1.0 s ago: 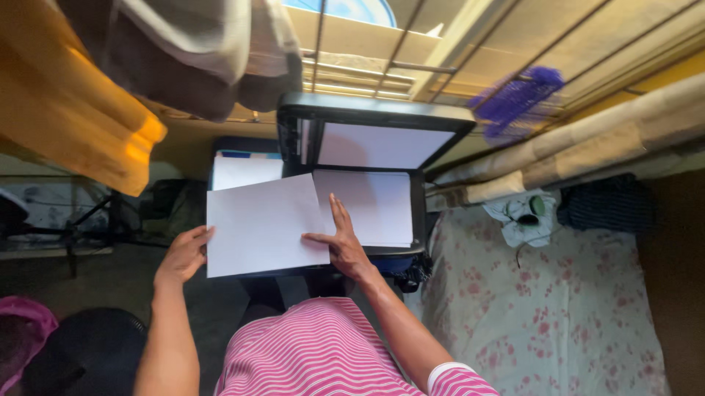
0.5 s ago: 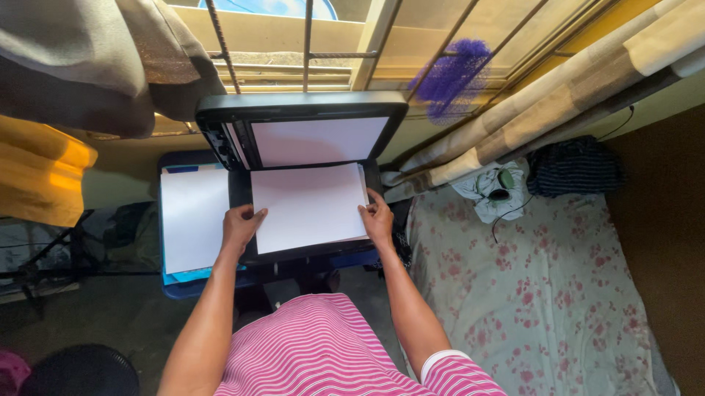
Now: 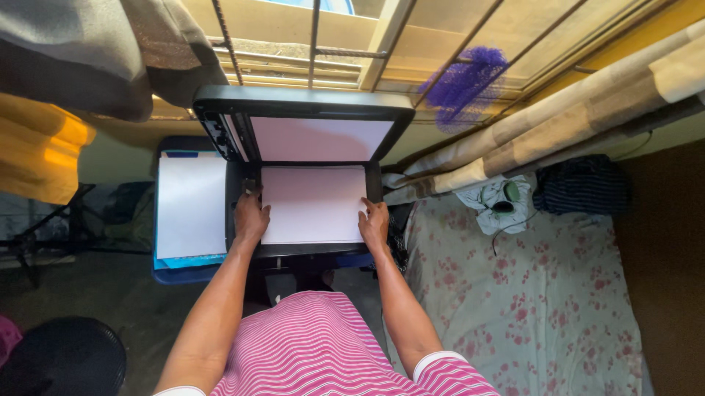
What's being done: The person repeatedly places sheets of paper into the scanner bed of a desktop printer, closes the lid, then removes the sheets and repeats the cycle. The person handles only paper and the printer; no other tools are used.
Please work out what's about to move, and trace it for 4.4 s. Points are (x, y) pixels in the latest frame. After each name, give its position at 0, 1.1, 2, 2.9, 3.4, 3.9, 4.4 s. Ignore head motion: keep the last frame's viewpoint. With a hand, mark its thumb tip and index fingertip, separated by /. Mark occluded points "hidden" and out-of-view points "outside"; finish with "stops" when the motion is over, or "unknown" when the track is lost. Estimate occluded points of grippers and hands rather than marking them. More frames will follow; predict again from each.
plain white paper sheet: (192, 207) (174, 202) (173, 233) (291, 211) (306, 203) (309, 204) (320, 204)
left hand: (268, 207)/(260, 188) (161, 251)/(140, 245) (119, 250)/(156, 245) (235, 208)/(233, 204) (254, 204)/(253, 194) (251, 201)/(251, 200) (167, 270)/(134, 275)
right hand: (361, 213)/(365, 197) (178, 259)/(168, 236) (172, 270)/(173, 270) (343, 211)/(348, 194) (357, 200)/(361, 185) (345, 201)/(347, 179) (182, 286)/(172, 258)

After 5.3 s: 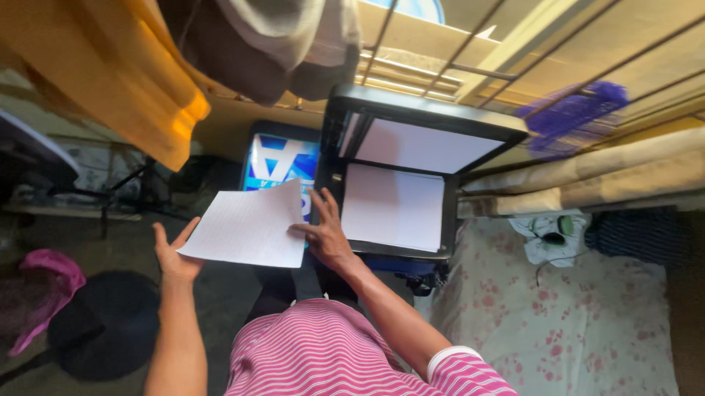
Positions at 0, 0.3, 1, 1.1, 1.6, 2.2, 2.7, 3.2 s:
lined paper sheet: (249, 225) (331, 207) (412, 208) (414, 207) (427, 207) (530, 251) (530, 251) hidden
black printer scanner lid: (421, 133) (421, 133) (421, 133) (421, 133) (421, 133) (429, 134) (415, 183) (397, 201)
left hand: (159, 224)/(200, 220) (273, 217)/(273, 210) (348, 208)/(342, 206) (350, 211)/(343, 200) (356, 209)/(349, 196) (354, 98)/(342, 101) (350, 188)/(339, 184) (343, 233)/(326, 215)
right hand: (312, 240)/(293, 230) (385, 221)/(374, 205) (439, 216)/(446, 201) (441, 213)/(451, 198) (446, 208)/(450, 198) (534, 131)/(523, 125) (500, 201)/(494, 199) (463, 237)/(472, 225)

